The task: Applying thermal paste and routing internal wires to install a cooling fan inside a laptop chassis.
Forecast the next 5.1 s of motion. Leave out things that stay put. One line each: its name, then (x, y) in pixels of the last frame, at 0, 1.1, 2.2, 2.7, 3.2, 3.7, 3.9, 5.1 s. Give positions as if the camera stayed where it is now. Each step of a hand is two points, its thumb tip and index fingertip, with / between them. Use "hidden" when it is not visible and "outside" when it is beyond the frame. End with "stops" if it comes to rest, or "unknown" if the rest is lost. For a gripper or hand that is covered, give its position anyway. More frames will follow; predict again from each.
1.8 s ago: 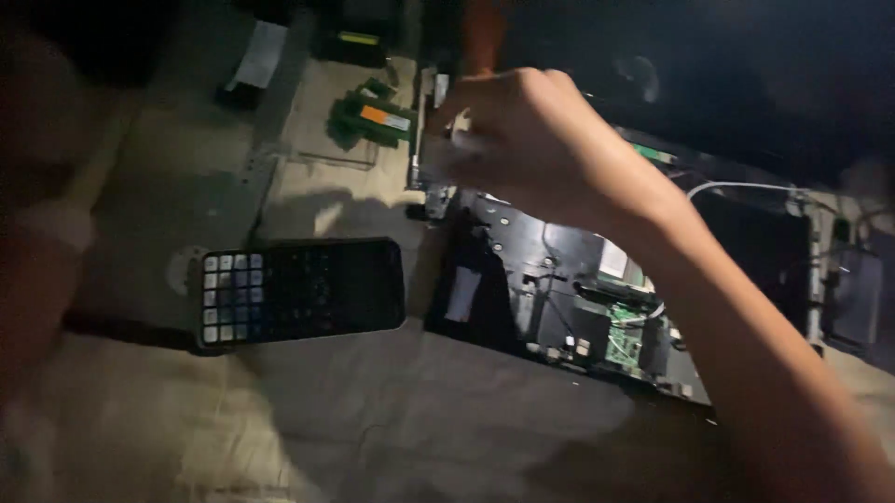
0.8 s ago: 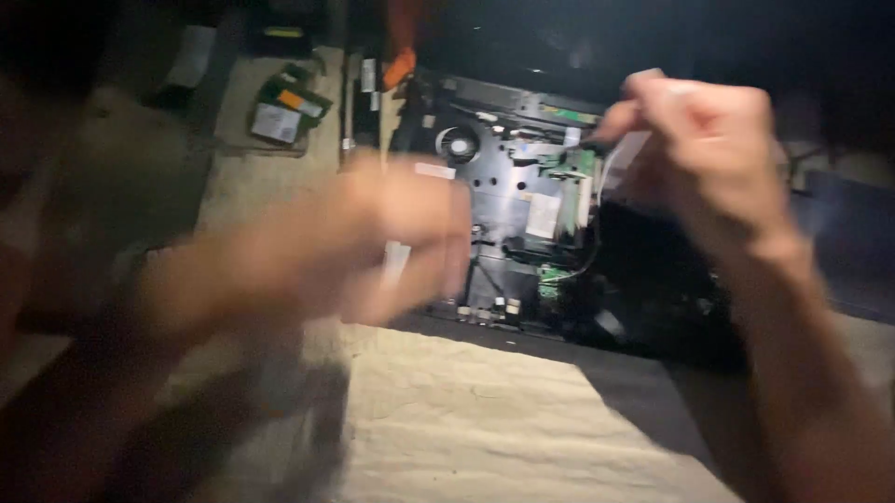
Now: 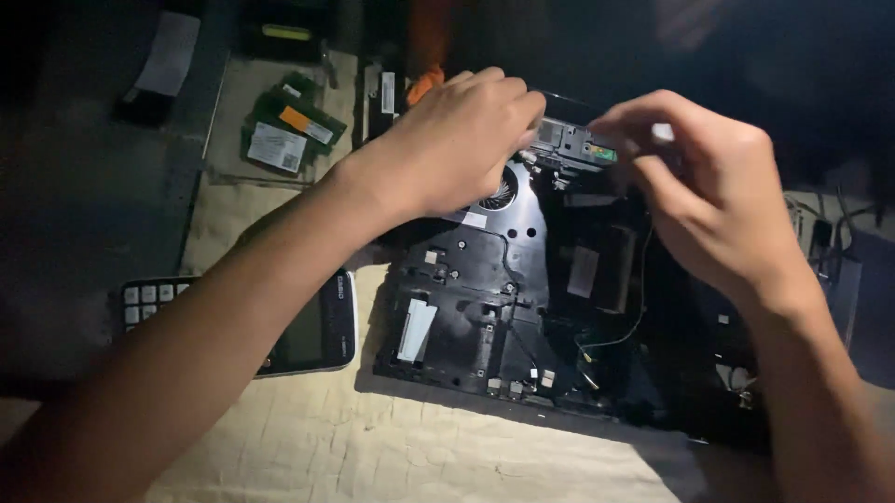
left hand: (519, 138)/(520, 141) (536, 123)/(544, 123) (493, 161)/(536, 128) (494, 160)/(536, 128) (498, 157)/(542, 120) (535, 138)/(531, 136) (511, 145)/(532, 135) (531, 135)/(539, 141)
right hand: (629, 148)/(598, 135) (579, 197)/(574, 172) (581, 179)/(569, 168) (583, 173)/(569, 166) (557, 175)/(570, 173) (550, 160)/(569, 174) stops

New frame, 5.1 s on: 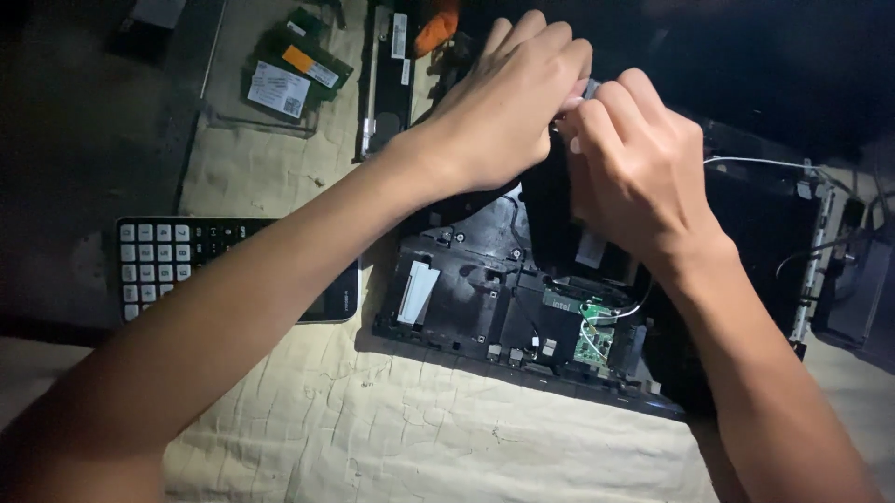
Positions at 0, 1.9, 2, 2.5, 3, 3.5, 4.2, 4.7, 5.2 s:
white precision screwdriver: hidden outside outside (868, 146) (628, 157) (626, 158) (626, 159) (623, 158) (618, 161)
left hand: (555, 92)/(564, 99) (468, 37)/(442, 60) (462, 43)/(443, 60) (450, 44)/(473, 41) (441, 32)/(444, 56) (473, 45)/(455, 79) (493, 89)/(472, 98) (531, 52)/(480, 94) (519, 92)/(445, 158)
right hand: (580, 113)/(590, 139) outside outside/(893, 115) (777, 165)/(786, 157) (596, 160)/(602, 175) (604, 154)/(598, 166) (604, 153)/(595, 159) (600, 153)/(590, 161) (590, 159)/(595, 175)

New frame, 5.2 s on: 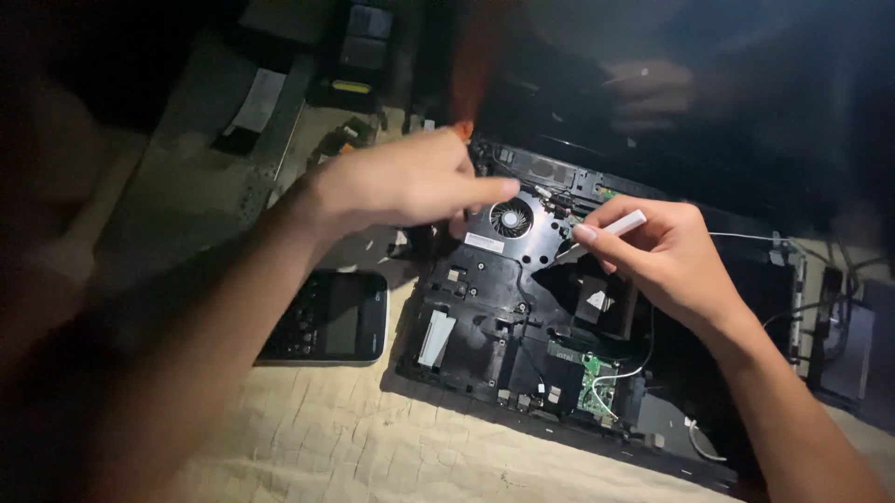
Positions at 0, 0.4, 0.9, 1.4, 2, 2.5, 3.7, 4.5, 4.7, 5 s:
white precision screwdriver: (603, 235) (607, 235) (682, 202) (710, 201) (702, 206) (692, 209) (687, 213) (678, 211) (707, 199) (810, 161)
thin black antenna wire: (515, 194) (541, 219) (571, 248) (542, 274) (582, 258) (527, 283) (581, 281) (581, 253) (554, 204) (507, 118)
left hand: (518, 184)/(461, 232) (596, 196)/(554, 239) (619, 288)/(611, 241) (555, 279)/(544, 313) (644, 370)/(656, 281) (523, 327)/(476, 361) (649, 374)/(573, 390) (609, 282)/(547, 335) (622, 273)/(546, 321) (483, 135)/(402, 120)
right hand: (579, 233)/(585, 246) (585, 236)/(586, 244) (670, 167)/(663, 210) (703, 170)/(710, 212) (690, 177)/(712, 219) (677, 183)/(681, 216) (674, 187)/(685, 222) (666, 183)/(672, 216) (704, 171)/(713, 206) (859, 127)/(823, 159)

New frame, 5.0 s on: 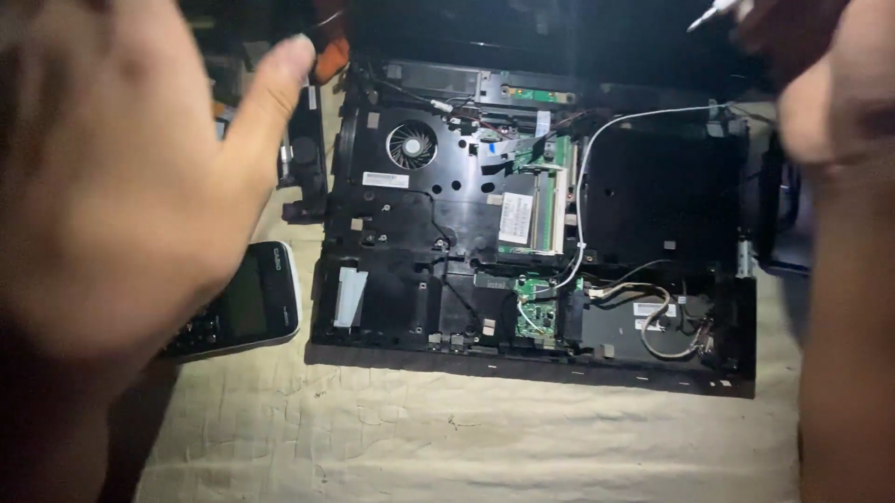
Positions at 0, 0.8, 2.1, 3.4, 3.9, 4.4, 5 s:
white precision screwdriver: (724, 7) (705, 280) (764, 117) (776, 90) (705, 60) (630, 113) (814, 64)
thin dark twisted wire with connector: hidden hidden (686, 118) (728, 54) (618, 71) (592, 135) (716, 115)
left hand: (304, 47)/(191, 47) (499, 293)/(561, 266) (565, 370)/(537, 309) (532, 279)/(571, 272) (540, 287)/(583, 274) stops
right hand: outside (671, 247)/(672, 248) (694, 114)/(699, 135) (700, 57)/(723, 82) (634, 23)/(624, 51) (555, 138)/(586, 156) (831, 1)/(785, 33)

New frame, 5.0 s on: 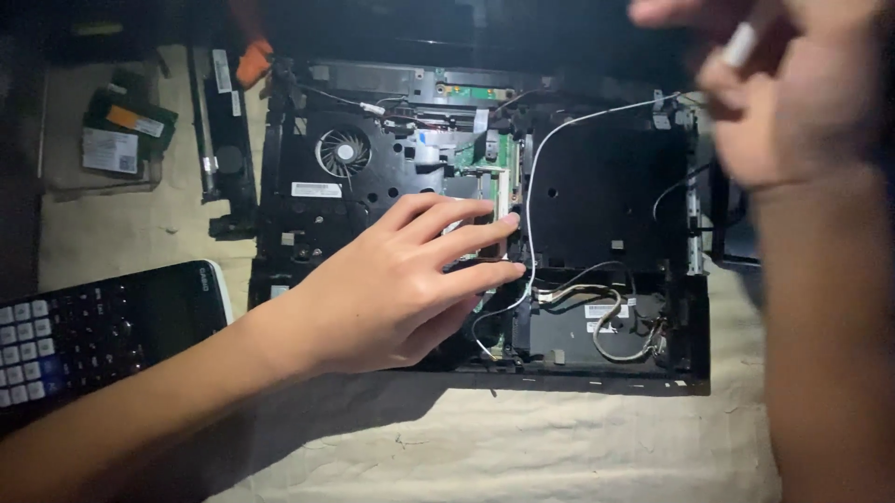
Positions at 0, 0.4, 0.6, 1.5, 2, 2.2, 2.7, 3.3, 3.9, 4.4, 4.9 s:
white precision screwdriver: (743, 42) (748, 60) (837, 40) (606, 113) (628, 103) (620, 107) (627, 121) (594, 146) (642, 122) (763, 70) (721, 105)
thin dark twisted wire with connector: (653, 99) (717, 87) (748, 86) (581, 94) (585, 83) (573, 91) (571, 96) (568, 100) (576, 99) (662, 87) (759, 74)
left hand: (475, 294)/(513, 273) (470, 294)/(512, 272) (468, 294)/(509, 271) (472, 294)/(506, 269) (472, 294)/(510, 268) (473, 294)/(506, 268) (469, 295)/(507, 267) (468, 292)/(505, 266) (532, 175)/(541, 109) (565, 166)/(574, 103) (604, 173)/(634, 78)
right hand: outside/(713, 10) (767, 25)/(749, 54) (767, 48)/(778, 44) (619, 118)/(563, 85) (638, 104)/(582, 79) (628, 106)/(569, 83) (640, 119)/(565, 92) (622, 166)/(570, 103) (654, 134)/(578, 103) (700, 81)/(676, 68) (679, 128)/(640, 101)

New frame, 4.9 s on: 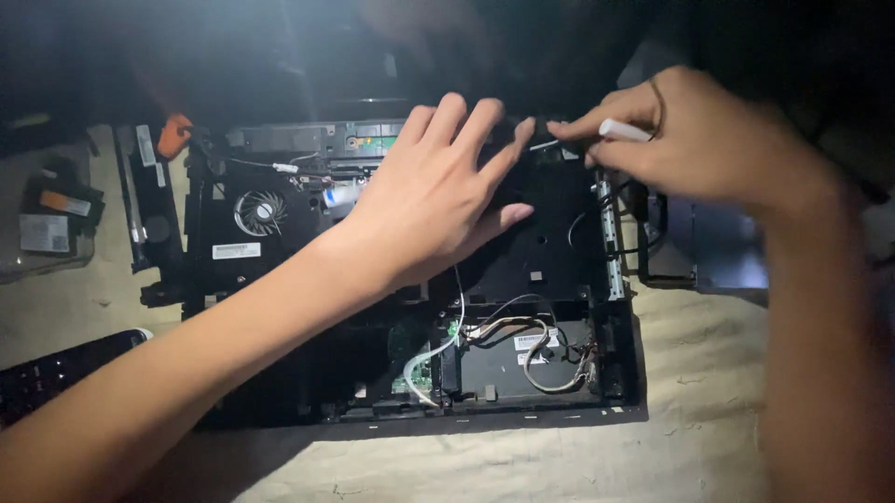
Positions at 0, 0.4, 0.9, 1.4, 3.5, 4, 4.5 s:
white precision screwdriver: (625, 131) (624, 130) (612, 125) (597, 116) hidden (268, 78) hidden
thin dark twisted wire with connector: (654, 101) (654, 103) (644, 97) (613, 89) hidden hidden hidden
left hand: (523, 206)/(532, 117) (509, 193)/(527, 135) (485, 161)/(508, 132) (484, 176)/(500, 134) (319, 234)/(277, 162) (337, 247)/(276, 159) (332, 240)/(290, 154)
right hand: (589, 157)/(552, 133) (597, 146)/(552, 119) (576, 139)/(552, 117) (555, 141)/(551, 121) unknown

